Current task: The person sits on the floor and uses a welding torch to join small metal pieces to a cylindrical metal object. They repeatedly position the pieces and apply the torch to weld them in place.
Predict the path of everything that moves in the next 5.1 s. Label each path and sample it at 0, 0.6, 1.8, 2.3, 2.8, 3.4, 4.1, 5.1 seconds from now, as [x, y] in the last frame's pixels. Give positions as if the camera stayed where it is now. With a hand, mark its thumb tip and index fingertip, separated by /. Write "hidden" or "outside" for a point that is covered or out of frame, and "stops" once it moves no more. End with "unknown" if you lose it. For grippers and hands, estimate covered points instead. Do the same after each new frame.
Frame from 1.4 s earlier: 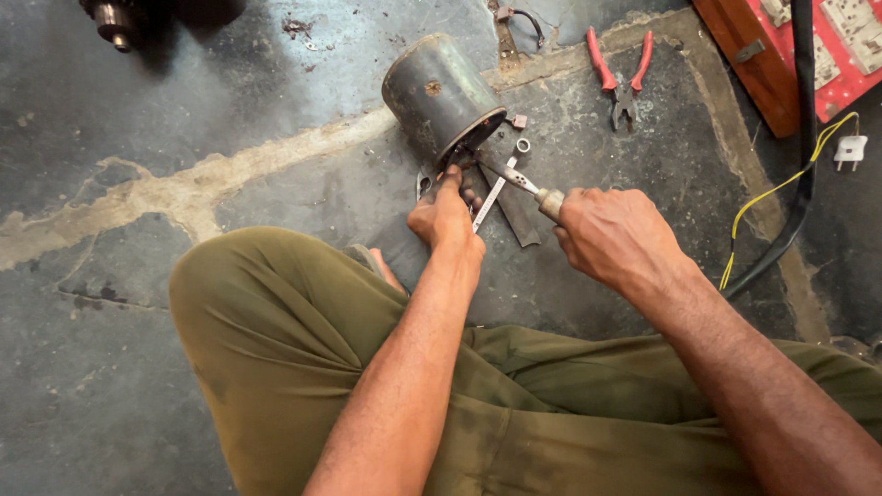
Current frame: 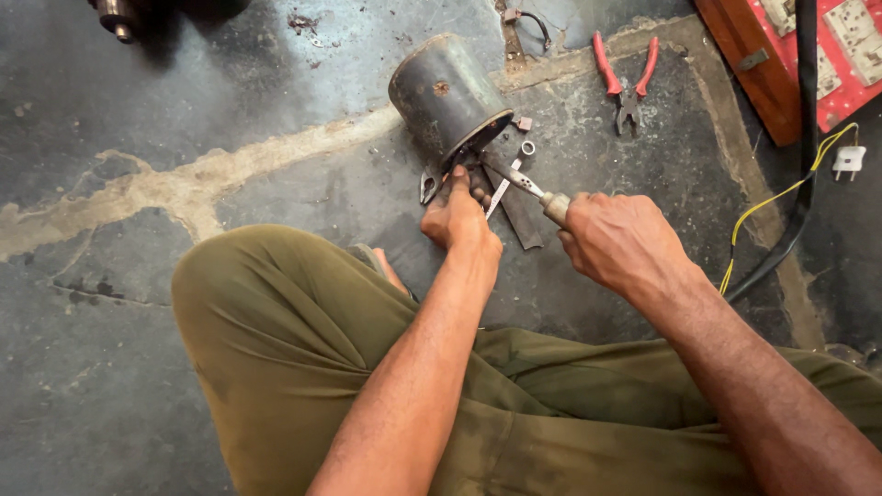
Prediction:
left hand: [458, 167]/[463, 169] [469, 184]/[467, 185] [459, 184]/[456, 188] [460, 182]/[457, 185] [460, 183]/[455, 186] [459, 179]/[456, 186] [462, 176]/[460, 182] [461, 186]/[466, 200]

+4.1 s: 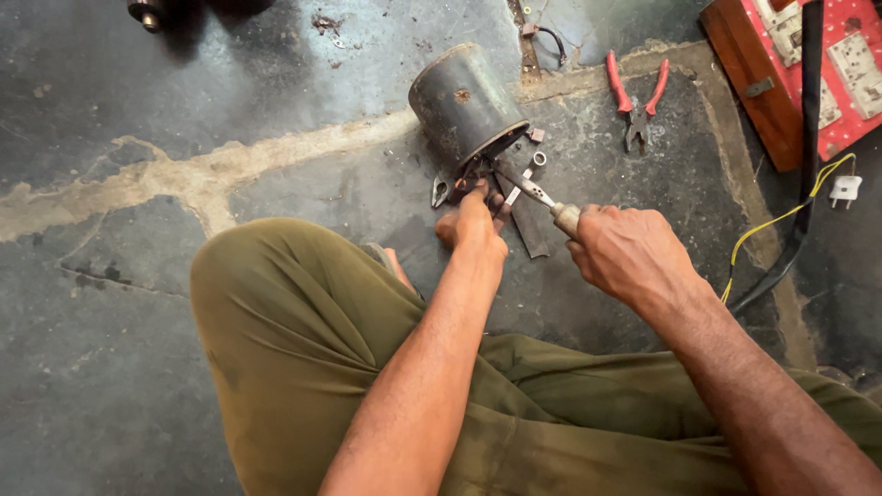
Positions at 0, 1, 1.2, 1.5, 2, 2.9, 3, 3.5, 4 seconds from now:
green-handled screwdriver: hidden hidden outside outside outside outside outside [475, 142] [484, 156]
left hand: [484, 181]/[481, 186] [482, 191]/[486, 205] [440, 200]/[449, 207] [368, 127]/[365, 130] outside outside outside [514, 140]/[496, 126] [504, 159]/[492, 135]
right hand: [574, 245]/[596, 237] [575, 240]/[592, 231] [581, 240]/[596, 236] [585, 246]/[595, 243] [581, 232]/[595, 226] [583, 227]/[586, 218] [582, 229]/[580, 221] [583, 231]/[578, 226] [580, 230]/[577, 228]

